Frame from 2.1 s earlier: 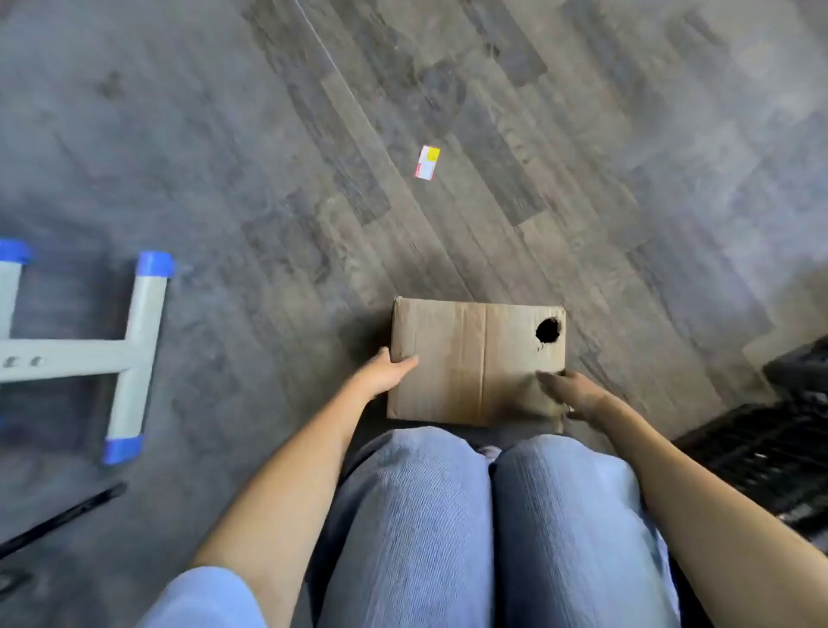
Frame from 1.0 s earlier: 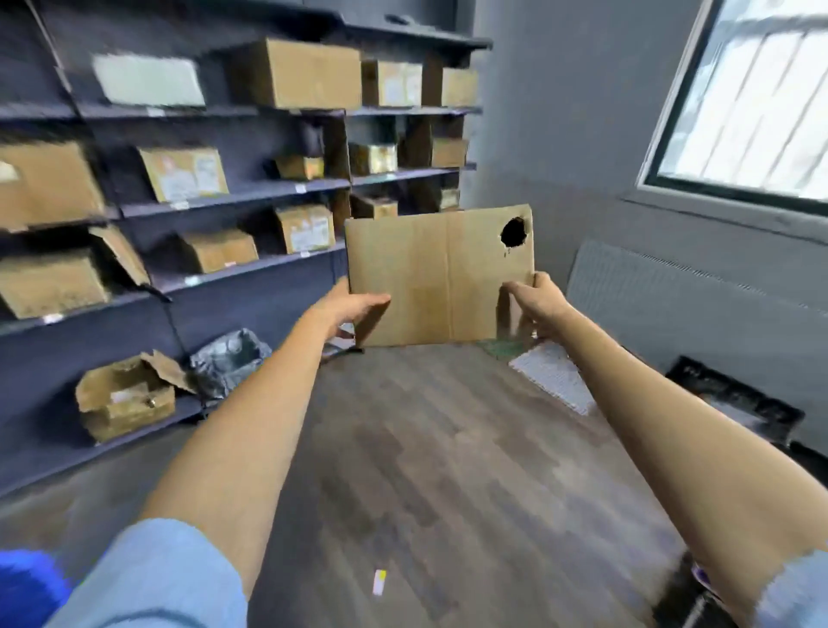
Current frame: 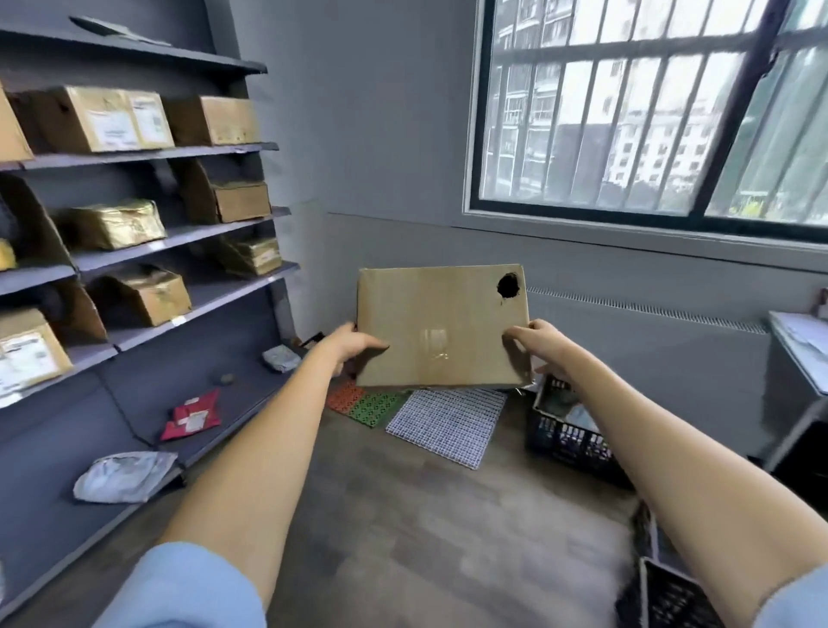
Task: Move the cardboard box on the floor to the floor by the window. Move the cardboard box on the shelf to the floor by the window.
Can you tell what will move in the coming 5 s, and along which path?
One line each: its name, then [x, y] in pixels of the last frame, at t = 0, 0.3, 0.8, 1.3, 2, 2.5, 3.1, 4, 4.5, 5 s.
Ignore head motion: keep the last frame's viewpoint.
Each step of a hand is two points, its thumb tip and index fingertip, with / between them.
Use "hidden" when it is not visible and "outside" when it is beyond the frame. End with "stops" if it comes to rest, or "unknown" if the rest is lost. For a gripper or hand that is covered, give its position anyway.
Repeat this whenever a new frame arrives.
small cardboard box with a hole: [442, 326] [442, 300] [477, 281] [486, 312] [476, 390] [489, 387] [487, 379] stops
left hand: [392, 342]/[366, 328] [404, 310]/[393, 306] [453, 272]/[448, 272] [467, 310]/[457, 314] [468, 401]/[457, 405] [474, 399]/[467, 391] [458, 313]/[454, 315] [321, 202]/[315, 206] [168, 195]/[153, 203] [5, 196]/outside
right hand: [504, 331]/[511, 335] [484, 297]/[488, 301] [509, 277]/[512, 290] [510, 307]/[513, 313] [492, 381]/[500, 382] [496, 394]/[502, 398] [478, 311]/[478, 315] [335, 185]/[327, 192] [186, 164]/[172, 169] [71, 155]/[59, 149]

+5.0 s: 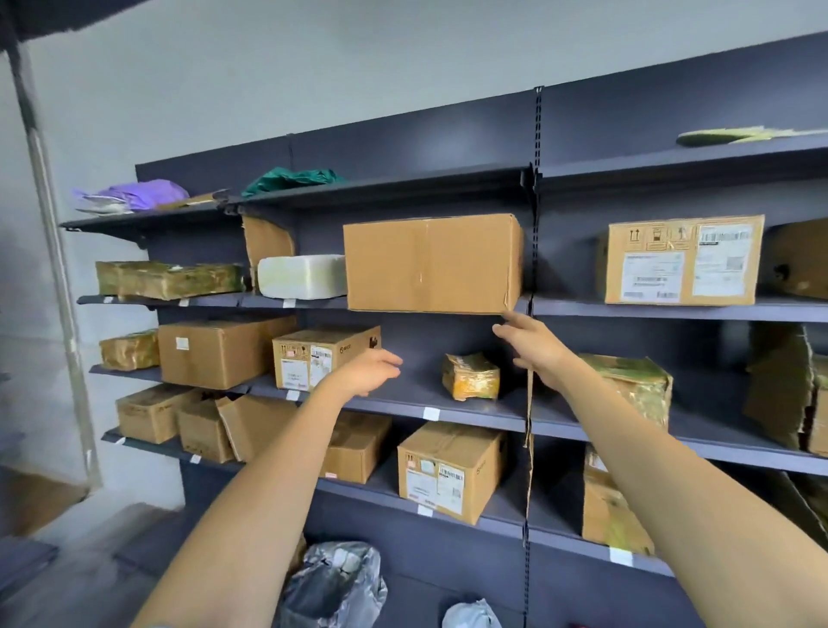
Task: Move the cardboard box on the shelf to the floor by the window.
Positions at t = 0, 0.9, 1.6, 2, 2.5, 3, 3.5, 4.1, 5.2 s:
large cardboard box with black handwriting: [433, 264] [437, 276] [438, 287] [439, 300] [436, 365] [555, 563] outside hidden hidden
left hand: [398, 364]/[401, 360] [343, 256]/[338, 269] [362, 303]/[364, 317] [374, 267]/[375, 279] [376, 316]/[373, 324] [493, 471]/[485, 468] outside unknown
right hand: [493, 324]/[499, 311] [516, 246]/[520, 249] [515, 287]/[499, 302] [496, 244]/[490, 257] [493, 307]/[500, 315] [675, 561]/[695, 577] unknown

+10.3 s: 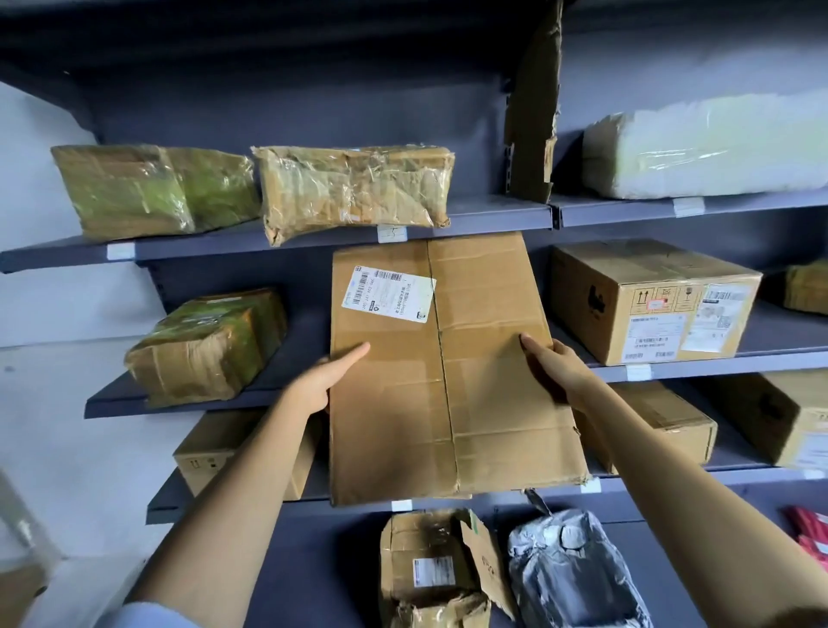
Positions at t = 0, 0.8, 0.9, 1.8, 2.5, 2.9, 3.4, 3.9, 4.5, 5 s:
wide taped cardboard box with a corner label: [446, 369] [693, 566] [792, 609] hidden outside outside outside outside outside outside
left hand: [365, 355]/[355, 354] [616, 590]/[606, 575] [702, 613]/[688, 594] outside outside outside outside outside outside outside
right hand: [523, 331]/[527, 342] outside outside unknown

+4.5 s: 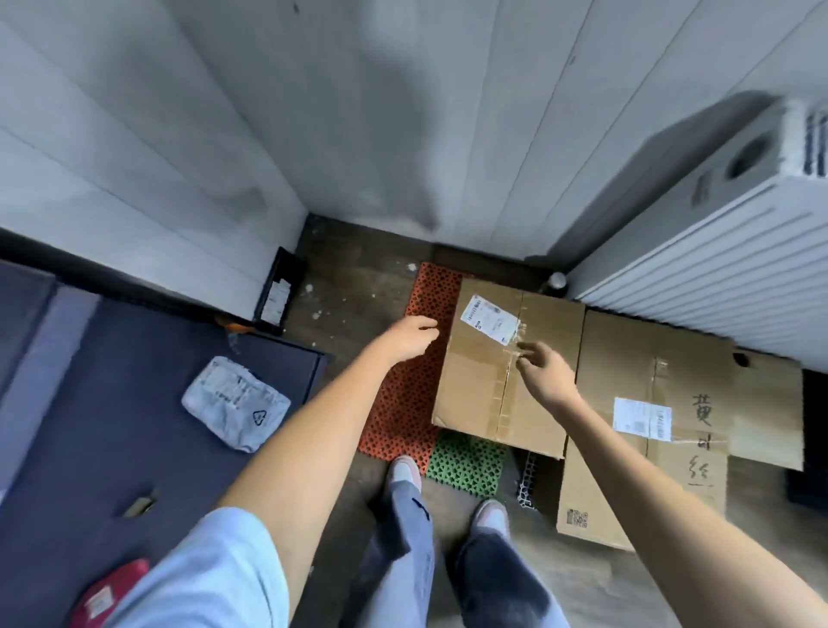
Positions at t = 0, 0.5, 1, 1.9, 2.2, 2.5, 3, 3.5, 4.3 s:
left hand: [438, 330]/[437, 324] outside unknown
right hand: [520, 360]/[517, 345] [215, 415]/[209, 363] unknown

